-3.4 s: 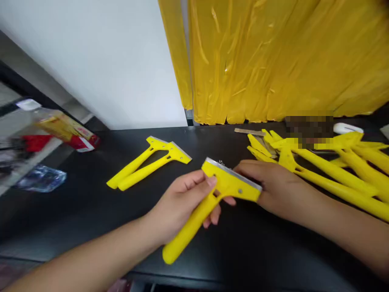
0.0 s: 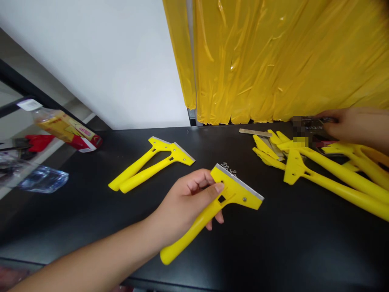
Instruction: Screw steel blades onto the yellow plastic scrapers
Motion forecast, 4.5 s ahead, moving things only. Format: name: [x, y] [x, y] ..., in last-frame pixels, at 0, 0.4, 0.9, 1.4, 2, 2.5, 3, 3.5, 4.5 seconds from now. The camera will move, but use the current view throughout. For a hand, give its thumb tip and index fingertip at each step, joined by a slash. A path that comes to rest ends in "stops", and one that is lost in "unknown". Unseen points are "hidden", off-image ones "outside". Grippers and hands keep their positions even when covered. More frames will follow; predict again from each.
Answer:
yellow scraper with blade: [210, 213] [208, 213] [208, 213] [208, 210] [202, 196] stops
small red-handled screwdriver: hidden [328, 122] [345, 104] [282, 143] [265, 183] [277, 181] [262, 188] [261, 187] [273, 179]
left hand: [228, 183]/[222, 192] [228, 184]/[223, 191] [228, 184]/[222, 191] [225, 182]/[222, 186] [211, 166]/[207, 176] [211, 166]/[207, 175] [212, 166]/[207, 176] [213, 167]/[208, 175] [208, 165]/[207, 171]

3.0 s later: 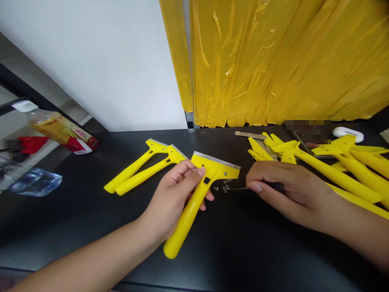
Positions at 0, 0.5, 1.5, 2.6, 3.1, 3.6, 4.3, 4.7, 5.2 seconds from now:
yellow scraper with blade: [198, 196] [199, 197] [197, 196] [207, 224] stops
small red-handled screwdriver: [255, 187] [254, 187] [265, 179] [273, 171] [272, 172] [271, 173] [270, 175] [277, 180] [273, 183]
left hand: [207, 167]/[203, 177] [209, 168]/[204, 176] [204, 167]/[203, 172] [225, 193]/[227, 199] [226, 191]/[225, 197] [227, 193]/[228, 198] [227, 190]/[226, 196] [226, 189]/[224, 195] [227, 191]/[223, 199]
right hand: [249, 188]/[252, 194] [248, 187]/[250, 192] [257, 176]/[260, 185] [279, 154]/[267, 170] [271, 157]/[262, 173] [271, 162]/[265, 176] [263, 171]/[261, 180] [274, 169]/[269, 180] [269, 178]/[269, 188]

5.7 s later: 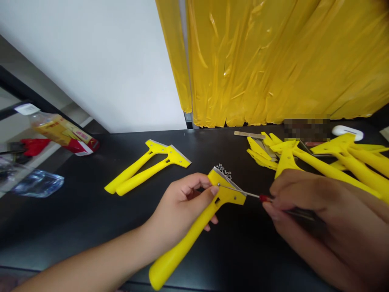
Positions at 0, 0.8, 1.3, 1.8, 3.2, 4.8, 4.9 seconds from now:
yellow scraper with blade: [203, 219] [195, 200] [192, 203] [193, 203] [188, 201] [179, 178] [178, 180]
small red-handled screwdriver: [262, 183] [251, 183] [247, 189] [249, 179] [240, 183] [271, 138] [296, 132]
left hand: [223, 188]/[215, 194] [208, 172]/[201, 175] [206, 172]/[203, 175] [207, 173]/[203, 175] [202, 173]/[206, 167] [191, 173]/[201, 160] [191, 174]/[202, 162]

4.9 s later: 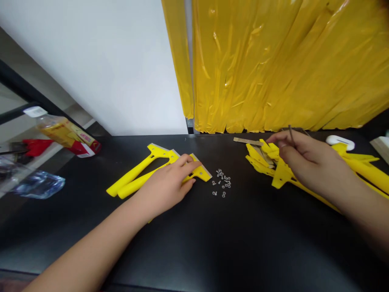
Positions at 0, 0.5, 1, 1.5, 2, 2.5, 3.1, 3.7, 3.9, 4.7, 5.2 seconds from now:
yellow scraper with blade: [180, 183] [176, 181] [174, 176] [145, 167] [152, 165] stops
small red-handled screwdriver: [293, 141] [282, 156] [269, 174] [268, 174] [263, 201] [267, 172] [271, 177] [271, 175] [270, 163] [262, 132] [270, 180]
yellow plastic scraper handle: [310, 192] [284, 194] [258, 195] [258, 193] [242, 213] [210, 200] [211, 207] [211, 213] [212, 213] [208, 214] [213, 221]
steel blade: hidden hidden hidden hidden hidden hidden hidden hidden hidden [244, 140] [242, 186]
yellow plastic clamp plate: hidden hidden hidden hidden [262, 165] [256, 171] [250, 176] [254, 178] [245, 173] stops
yellow plastic clamp plate: hidden hidden hidden hidden [270, 167] [263, 170] [256, 172] [261, 174] [271, 176] stops
yellow scraper with blade: [138, 170] [138, 170] [134, 170] [109, 177] [114, 174] stops
yellow scraper with blade: [154, 174] [154, 174] [145, 175] [123, 174] [130, 171] stops
left hand: [192, 178]/[203, 166] [201, 179]/[211, 170] [192, 173]/[192, 156] [170, 153]/[161, 139] [230, 178]/[244, 189] [210, 164]/[217, 184] [216, 170]/[221, 192] [222, 175]/[226, 196] [224, 175]/[226, 196] [225, 178]/[226, 197] [235, 190]/[231, 212]

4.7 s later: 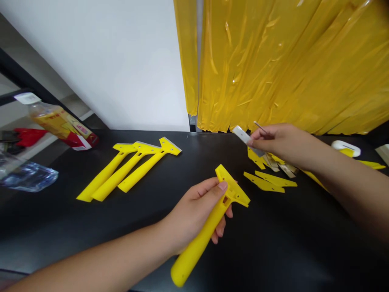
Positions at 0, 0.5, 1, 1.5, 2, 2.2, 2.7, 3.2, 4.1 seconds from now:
small red-handled screwdriver: [267, 134] [277, 184] [272, 193] [272, 192] [269, 195] [267, 200] [275, 173] [270, 179] [276, 181]
yellow plastic scraper handle: [213, 220] [217, 227] [218, 233] [216, 234] [215, 238] [213, 240] [212, 236] stops
steel blade: [248, 140] [247, 189] [247, 200] [246, 201] [245, 206] [242, 210] [239, 204] stops
yellow plastic clamp plate: [263, 184] [263, 184] [263, 184] [263, 184] [263, 184] [263, 184] [263, 184] [257, 187] [255, 187]
left hand: [229, 180]/[229, 200] [240, 194]/[235, 216] [246, 204]/[235, 224] [243, 204]/[232, 226] [245, 207]/[236, 226] [243, 205]/[234, 228] [236, 200]/[230, 223] stops
right hand: [247, 142]/[250, 148] [240, 195]/[250, 198] [240, 207]/[254, 208] [239, 206]/[257, 206] [238, 213]/[256, 212] [234, 219]/[252, 217] [263, 182]/[264, 175] [258, 185]/[254, 176] [255, 184]/[253, 185]

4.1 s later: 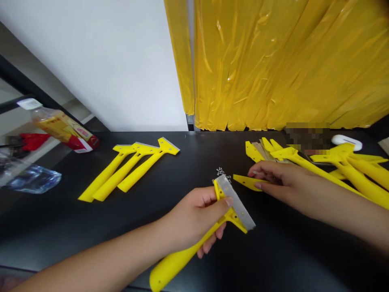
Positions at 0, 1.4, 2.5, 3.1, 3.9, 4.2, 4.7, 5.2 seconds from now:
small red-handled screwdriver: [274, 178] [261, 187] [261, 190] [271, 192] [278, 171] [254, 203] [245, 206] [272, 183]
yellow plastic scraper handle: [208, 234] [205, 230] [209, 230] [211, 207] [200, 212] [192, 199] [193, 204] [202, 216]
steel blade: [236, 202] [235, 199] [236, 185] [255, 209] [225, 171] [209, 156] [213, 160] [225, 169]
yellow plastic clamp plate: [250, 183] [233, 196] [234, 194] [253, 217] [225, 179] [208, 164] [210, 169] [222, 181]
left hand: [232, 199]/[228, 217] [226, 190]/[229, 208] [239, 197]/[234, 197] [223, 211]/[238, 203] [222, 181]/[222, 188] [208, 165]/[205, 174] [211, 170]/[206, 178] [223, 180]/[221, 188]
right hand: [253, 181]/[251, 182] [232, 186]/[247, 202] [235, 195]/[241, 205] [235, 199]/[239, 207] [250, 164]/[243, 175] [235, 196]/[223, 192] [237, 196]/[234, 200] [246, 181]/[252, 195]

